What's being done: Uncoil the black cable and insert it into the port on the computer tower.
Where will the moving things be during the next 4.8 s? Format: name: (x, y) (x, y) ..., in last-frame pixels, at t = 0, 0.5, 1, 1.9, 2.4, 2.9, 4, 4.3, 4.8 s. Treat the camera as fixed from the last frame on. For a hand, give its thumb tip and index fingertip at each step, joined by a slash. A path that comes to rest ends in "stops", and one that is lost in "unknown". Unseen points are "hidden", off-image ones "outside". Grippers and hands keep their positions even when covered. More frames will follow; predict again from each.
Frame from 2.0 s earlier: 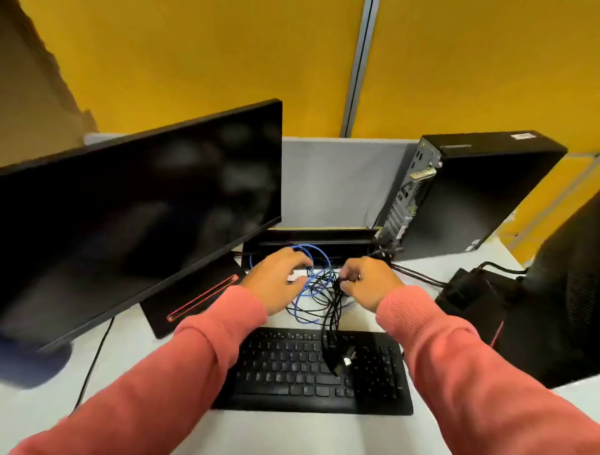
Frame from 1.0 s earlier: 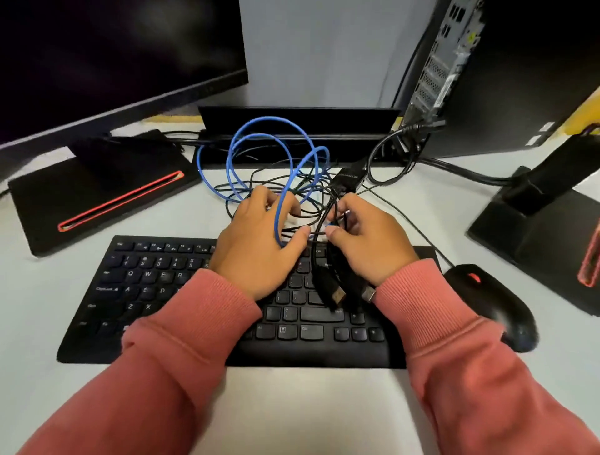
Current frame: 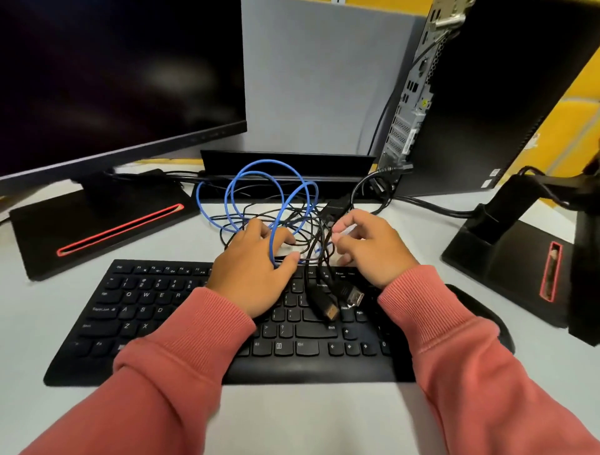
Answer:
thin black USB mouse cable: (309, 230) (322, 222) (373, 201) (395, 187) (358, 186) (336, 187) (344, 156) (342, 157) (362, 130)
blue ethernet cable: (262, 199) (257, 192) (271, 203) (259, 183) (247, 192) (244, 188) (291, 206) (270, 209) (273, 217)
thick black video cable: (314, 253) (319, 244) (319, 244) (324, 245) (315, 223) (312, 233) (311, 189) (307, 191) (296, 235)
left hand: (296, 248)/(294, 241) (295, 246)/(283, 237) (263, 219)/(245, 177) (360, 180)/(354, 191) (314, 175)/(329, 189) (330, 187)/(345, 177) (366, 126)/(371, 147) (344, 153)/(350, 159) (322, 183)/(311, 193)
right hand: (333, 237)/(335, 236) (365, 225)/(358, 216) (441, 210)/(429, 202) (449, 207)/(437, 201) (420, 204)/(406, 202) (396, 222)/(396, 167) (404, 150)/(398, 99) (376, 130)/(367, 146) (509, 49)/(476, 61)

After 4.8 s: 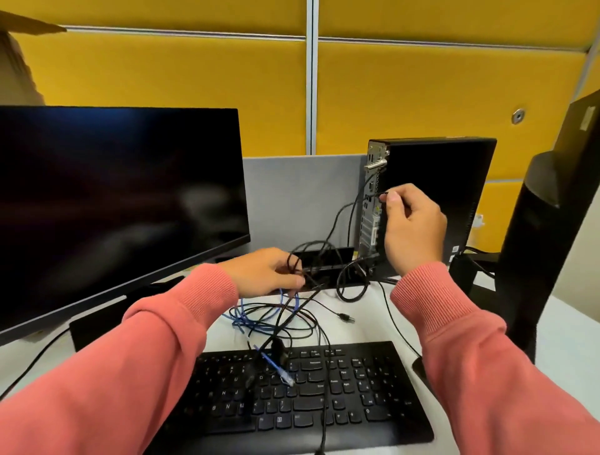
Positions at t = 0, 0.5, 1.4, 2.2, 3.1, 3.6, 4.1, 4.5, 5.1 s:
thin black USB mouse cable: (323, 244) (311, 214) (336, 230) (314, 218) (309, 222) (309, 223) (313, 228) (305, 220) (306, 227)
blue ethernet cable: (261, 314) (263, 294) stops
left hand: (303, 280)/(296, 288) (285, 202)/(292, 217) (340, 243)/(357, 196) (296, 210)/(310, 203) (307, 217)/(302, 224) (307, 221)/(299, 232) (311, 234)/(318, 215) (284, 220)/(288, 223) (310, 203)/(312, 191)
right hand: (398, 194)/(382, 201) (374, 253)/(362, 247) (331, 217)/(329, 228) (359, 231)/(337, 216) (358, 178)/(358, 193) (346, 198)/(342, 201) (336, 211)/(332, 223) (340, 200)/(343, 218) (311, 218)/(316, 231)

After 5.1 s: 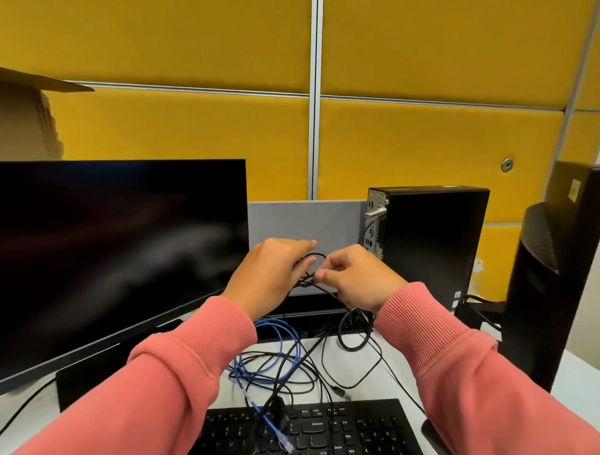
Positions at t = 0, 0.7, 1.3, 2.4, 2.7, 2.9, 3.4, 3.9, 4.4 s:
thin black USB mouse cable: (309, 276) (304, 254) (320, 278) (279, 344) (276, 350) (278, 347) (295, 351) (303, 355) (312, 320)
left hand: (313, 252)/(316, 240) (232, 216)/(245, 210) (304, 277)/(319, 257) (282, 323)/(286, 305) (282, 341)/(281, 310) (273, 345)/(276, 310) (295, 345)/(296, 326) (298, 357)/(301, 344) (291, 329)/(296, 327)
right hand: (314, 268)/(319, 281) (343, 256)/(330, 264) (337, 273)/(337, 286) (316, 387)/(318, 377) (292, 386)/(295, 393) (302, 369)/(297, 372) (303, 377)/(302, 363) (310, 337)/(305, 334) (378, 293)/(372, 289)

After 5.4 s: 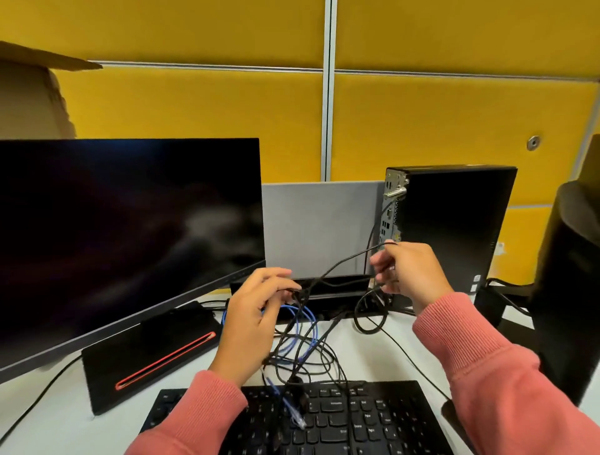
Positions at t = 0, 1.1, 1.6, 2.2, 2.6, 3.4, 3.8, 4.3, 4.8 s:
thin black USB mouse cable: (323, 277) (330, 263) (322, 263) (323, 284) (326, 267) (317, 292) (311, 286) (322, 272) (323, 275)
left hand: (278, 288)/(300, 289) (297, 277)/(319, 276) (284, 270)/(308, 277) (287, 264)/(298, 266) (312, 262)/(325, 264) (253, 277)/(275, 257) (289, 270)/(302, 260) (307, 276)/(309, 246) (265, 257)/(269, 245)
right hand: (385, 247)/(371, 263) (372, 223)/(360, 231) (348, 247)/(337, 259) (396, 282)/(389, 269) (332, 269)/(341, 287) (441, 247)/(436, 241) (400, 261)/(389, 266) (321, 281)/(315, 253) (372, 270)/(367, 265)

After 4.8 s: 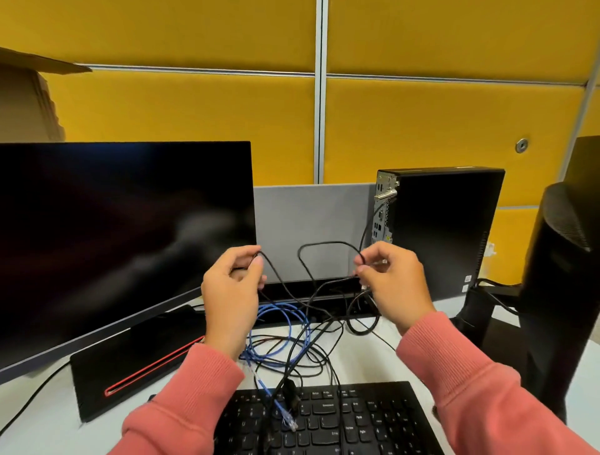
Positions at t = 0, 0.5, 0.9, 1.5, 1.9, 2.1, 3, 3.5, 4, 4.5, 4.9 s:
thin black USB mouse cable: (314, 277) (325, 267) (316, 258) (319, 263) (312, 268) (307, 256) (332, 253) (335, 275) (315, 256) (270, 212) (275, 251)
left hand: (256, 260)/(260, 247) (244, 285)/(254, 275) (343, 287)/(352, 278) (277, 262)/(285, 249) (258, 257)/(261, 251) (240, 261)/(236, 254) (316, 262)/(328, 303) (339, 267)/(328, 294) (288, 265)/(264, 281) (157, 153)/(166, 180) (217, 149)/(229, 177)
right hand: (362, 271)/(357, 267) (381, 235)/(380, 227) (318, 200)/(313, 197) (358, 353)/(348, 330) (352, 279)/(349, 282) (377, 255)/(370, 258) (411, 198)/(401, 203) (337, 285)/(306, 265) (402, 224)/(397, 238) (428, 265)/(425, 278) (375, 289)/(379, 293)

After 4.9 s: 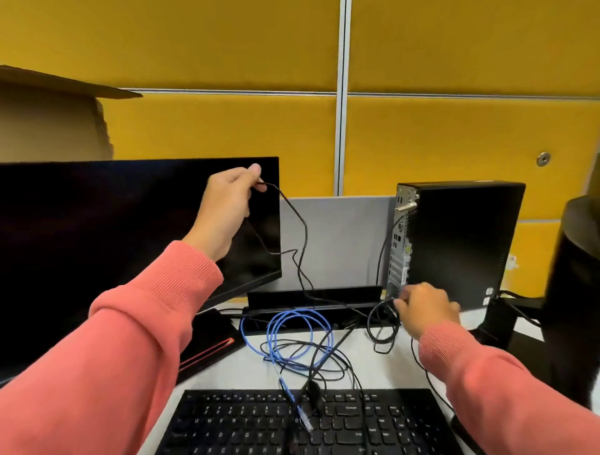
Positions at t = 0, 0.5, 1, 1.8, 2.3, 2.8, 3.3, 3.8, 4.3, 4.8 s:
thin black USB mouse cable: (302, 258) (331, 202) (355, 229) (369, 248) (361, 287) (358, 314) (363, 321) (357, 294) (360, 305) (362, 317)
left hand: (255, 166)/(264, 190) (335, 182)/(327, 193) (293, 196)/(291, 214) (293, 266)/(290, 282) (267, 272)/(278, 266) (278, 290)/(288, 282) (303, 280)/(309, 267) (334, 260)/(324, 245) (357, 284)/(361, 273) (363, 296)/(361, 284)
right hand: (396, 297)/(400, 301) (344, 184)/(339, 206) (440, 227)/(435, 209) (429, 229)/(424, 240) (398, 306)/(394, 307) (410, 364)/(420, 367) (393, 317)/(387, 325) (354, 282)/(350, 298) (360, 306)/(355, 313) (360, 309)/(355, 319)

